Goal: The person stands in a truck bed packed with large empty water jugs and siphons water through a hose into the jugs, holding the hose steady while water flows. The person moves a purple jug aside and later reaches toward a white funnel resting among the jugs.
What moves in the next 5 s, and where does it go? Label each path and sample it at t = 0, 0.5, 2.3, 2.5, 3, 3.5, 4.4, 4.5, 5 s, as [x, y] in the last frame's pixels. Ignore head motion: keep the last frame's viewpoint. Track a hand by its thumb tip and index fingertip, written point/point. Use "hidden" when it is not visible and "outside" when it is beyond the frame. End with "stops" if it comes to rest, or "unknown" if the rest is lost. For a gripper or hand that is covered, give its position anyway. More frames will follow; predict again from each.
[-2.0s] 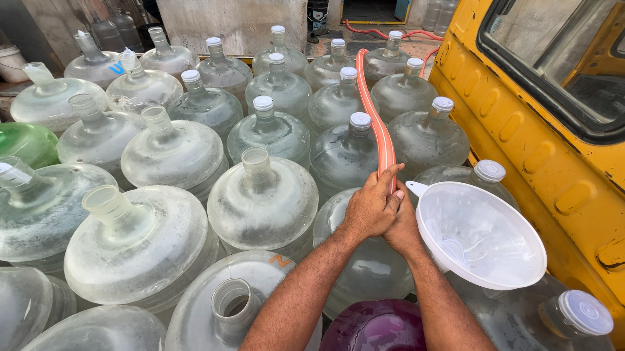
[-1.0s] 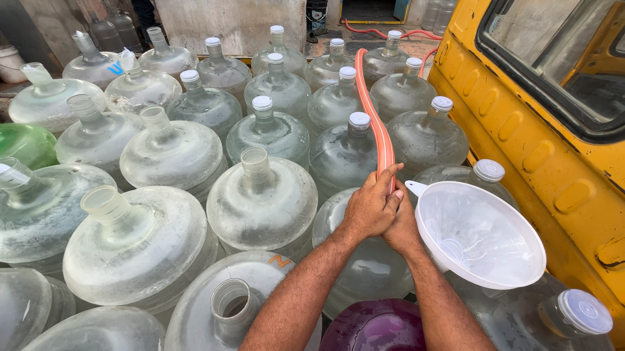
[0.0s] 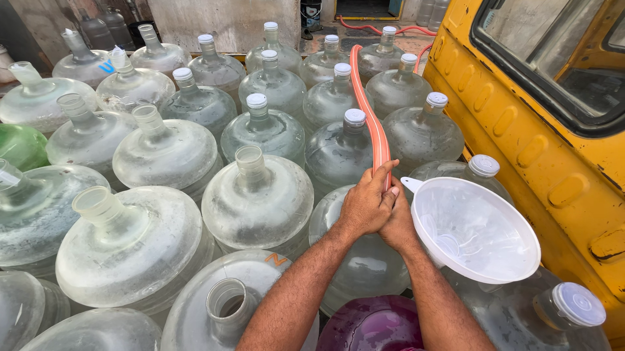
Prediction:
right hand: [363, 206]/[383, 174] [363, 205]/[382, 173] [362, 205]/[382, 173] [362, 205]/[382, 172] [362, 204]/[382, 171] [361, 203]/[383, 170] [361, 206]/[383, 173] [361, 206]/[382, 174] [354, 215]/[383, 173]

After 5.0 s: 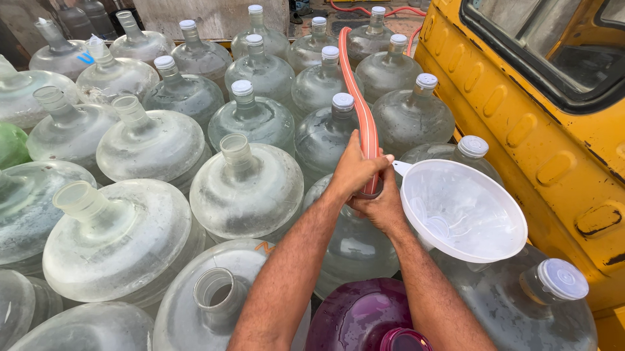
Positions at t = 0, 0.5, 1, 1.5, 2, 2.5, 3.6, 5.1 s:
orange striped hose: [363, 110] [365, 108] [375, 91] [375, 93] [380, 86] [375, 70] [302, 42] [249, 47]
left hand: [389, 158]/[361, 133] [393, 144]/[374, 130] [402, 112]/[391, 109] [389, 110]/[390, 111] [414, 111]/[396, 100] [415, 89]/[393, 79] [305, 75]/[304, 42] [259, 74]/[253, 56]
right hand: [344, 200]/[373, 158] [345, 202]/[397, 151] [348, 197]/[398, 145] [351, 199]/[391, 143] [347, 200]/[386, 149] [347, 201]/[381, 150] [345, 199]/[380, 148] [344, 196]/[375, 151]

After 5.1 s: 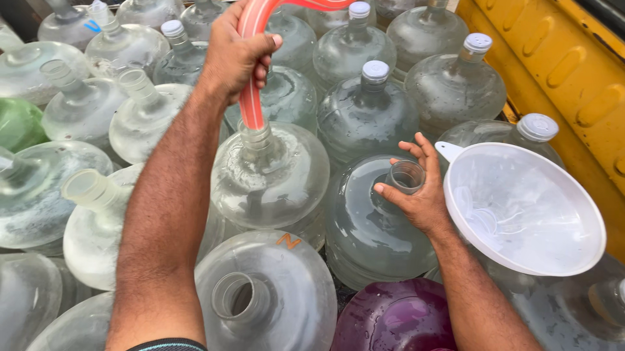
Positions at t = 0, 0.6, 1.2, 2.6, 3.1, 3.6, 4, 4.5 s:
orange striped hose: [264, 5] [292, 63] stops
left hand: [277, 42]/[269, 18] [111, 76]/[86, 45] outside [433, 183]/[422, 176] [434, 187]/[422, 183] [444, 186]/[435, 183] [433, 185]/[424, 180] [432, 182]/[421, 179]
right hand: [378, 189]/[417, 135] [383, 187]/[413, 146] [389, 194]/[438, 153] unknown

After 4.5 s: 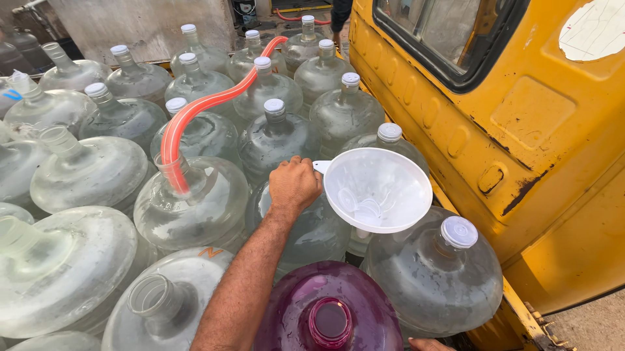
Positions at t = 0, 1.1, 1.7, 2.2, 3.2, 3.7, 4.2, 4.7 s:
white plastic jug cap: hidden hidden hidden [316, 172] [299, 180] stops
left hand: [312, 173]/[305, 173] [312, 176]/[307, 174] [313, 176]/[308, 175] [322, 177]/[319, 147] outside/[338, 313] outside/[347, 325] outside/[534, 339] [444, 247]/[489, 242]
right hand: [396, 335]/[398, 318] outside/[405, 347] outside/[401, 340] outside/[401, 349] outside outside outside outside

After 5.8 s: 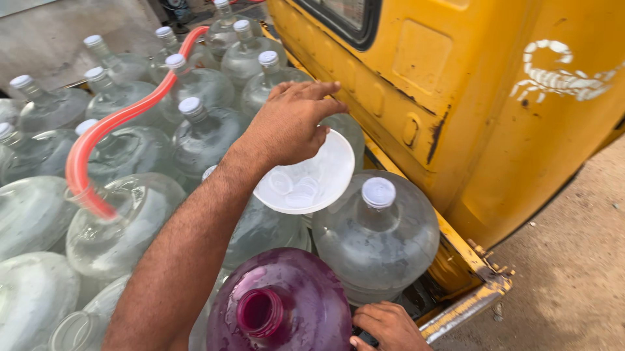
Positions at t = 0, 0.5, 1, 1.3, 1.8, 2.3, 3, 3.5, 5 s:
orange striped hose: [115, 120] [115, 120] [115, 120] [115, 120] [115, 120] [115, 120] [115, 120] [115, 120] [127, 130]
white plastic jug cap: hidden hidden hidden [283, 166] [268, 291] [285, 290] [287, 281] [287, 281] hidden
left hand: [321, 137]/[345, 115] [276, 181]/[280, 168] [271, 187]/[276, 180] [282, 177]/[276, 172] [273, 314]/[262, 283] [277, 314]/[267, 268] outside outside [99, 187]/[52, 165]
right hand: [353, 341]/[358, 323] [359, 320]/[361, 318] [358, 322]/[360, 313] [356, 332]/[362, 315] [363, 328]/[362, 317] [369, 324]/[368, 315] [362, 338]/[352, 323] outside [74, 191]/[96, 170]

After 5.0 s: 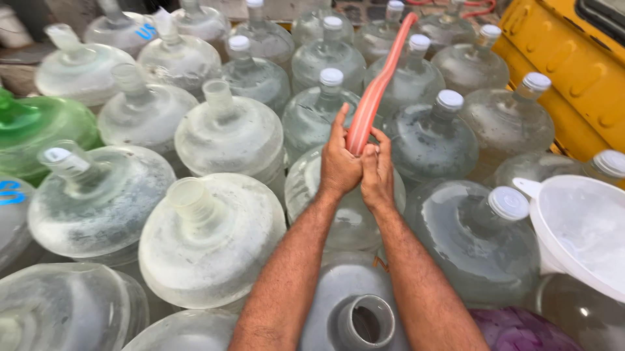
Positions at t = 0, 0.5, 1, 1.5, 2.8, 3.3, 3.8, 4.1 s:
orange striped hose: [374, 95] [377, 86] [379, 83] [374, 80] [371, 87] stops
left hand: [375, 149]/[343, 107] [365, 165]/[336, 125] [356, 168]/[340, 135] [363, 170]/[346, 138] stops
right hand: [371, 147]/[373, 129] [389, 139]/[362, 133] [347, 157]/[358, 132] [338, 169]/[363, 134] [339, 173]/[365, 137] [341, 173]/[368, 138] stops

